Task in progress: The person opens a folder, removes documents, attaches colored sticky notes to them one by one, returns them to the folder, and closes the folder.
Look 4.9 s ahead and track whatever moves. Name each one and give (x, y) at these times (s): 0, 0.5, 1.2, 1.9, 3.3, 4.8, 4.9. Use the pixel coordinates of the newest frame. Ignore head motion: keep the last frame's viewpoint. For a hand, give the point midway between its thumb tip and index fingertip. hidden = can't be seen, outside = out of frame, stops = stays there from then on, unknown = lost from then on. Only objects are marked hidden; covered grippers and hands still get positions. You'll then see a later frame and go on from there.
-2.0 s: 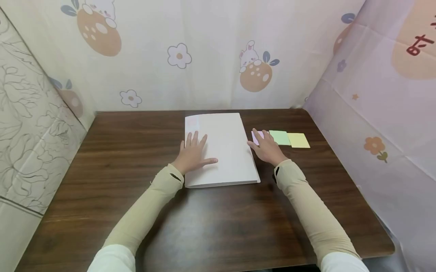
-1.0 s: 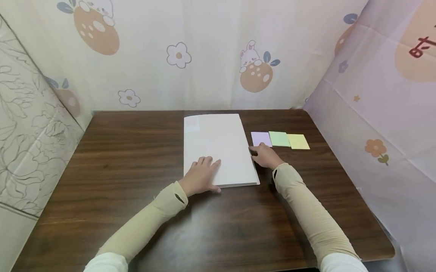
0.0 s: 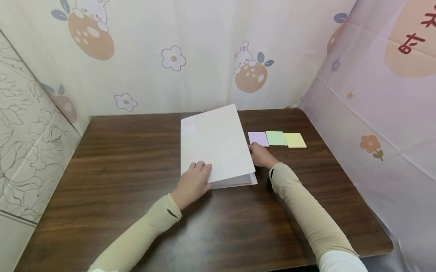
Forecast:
white folder: (215, 147) (211, 146) (186, 154) (180, 153) stops
left hand: (216, 177) (207, 173) (181, 170) (136, 154) (109, 176) (127, 154) (130, 150)
right hand: (250, 153) (246, 159) (243, 160) (242, 159) stops

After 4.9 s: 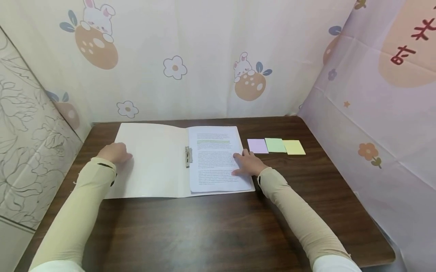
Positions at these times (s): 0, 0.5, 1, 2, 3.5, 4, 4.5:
left hand: (131, 155) (160, 143) (180, 146) (194, 159) (194, 158) (192, 154) (192, 148)
right hand: (239, 165) (239, 165) (241, 163) (243, 155) (246, 162) stops

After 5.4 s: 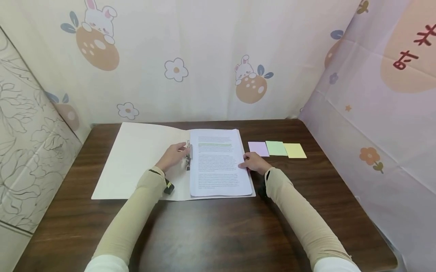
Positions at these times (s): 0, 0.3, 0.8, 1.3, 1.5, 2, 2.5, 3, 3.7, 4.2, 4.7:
left hand: (193, 146) (190, 146) (182, 146) (171, 147) (167, 146) (154, 147) (139, 149) (126, 155) (122, 160) (117, 158) (114, 150)

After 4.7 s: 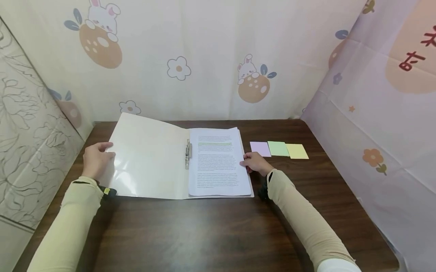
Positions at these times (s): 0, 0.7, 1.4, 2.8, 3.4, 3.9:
white folder: (179, 162) (166, 160) (144, 160) (131, 162) stops
stack of printed documents: (217, 162) (221, 160) (228, 160) stops
left hand: (116, 148) (95, 140) (70, 135) (81, 131) (138, 134) (162, 140)
right hand: (247, 163) (251, 161) (258, 160) (259, 160) (252, 164) (251, 165)

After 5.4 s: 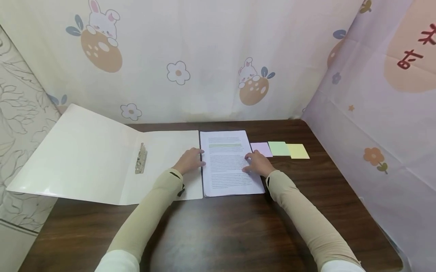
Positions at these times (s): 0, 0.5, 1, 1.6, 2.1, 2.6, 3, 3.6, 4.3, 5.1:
purple sticky note pad: (262, 149) (262, 149) (262, 149) (258, 148) (258, 148) (261, 150) (260, 150) (265, 149) (254, 147) (230, 148)
left hand: (210, 158) (213, 165) (213, 166) (213, 166) (213, 166) (213, 166) (213, 166) (212, 165) (213, 159) (220, 148)
right hand: (251, 166) (251, 164) (267, 155) (266, 156) (269, 151) (271, 153) (273, 153) (279, 146) (267, 145) (244, 146)

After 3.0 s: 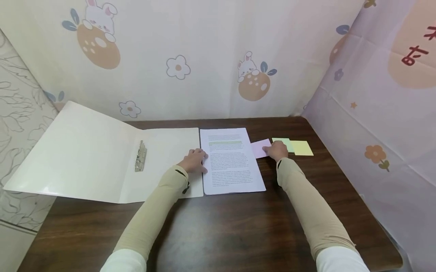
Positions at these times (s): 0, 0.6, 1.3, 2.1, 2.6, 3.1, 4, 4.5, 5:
purple sticky note pad: (262, 148) (266, 147) (255, 145) (231, 146) (221, 147) (217, 147) (216, 152) (214, 154) (219, 158)
left hand: (213, 164) (213, 163) (213, 157) (221, 146) (220, 145) (219, 142) (220, 145) (220, 142) (224, 150)
right hand: (274, 151) (280, 144) (269, 143) (245, 144) (236, 144) (231, 144) (219, 153) (224, 150) (230, 147)

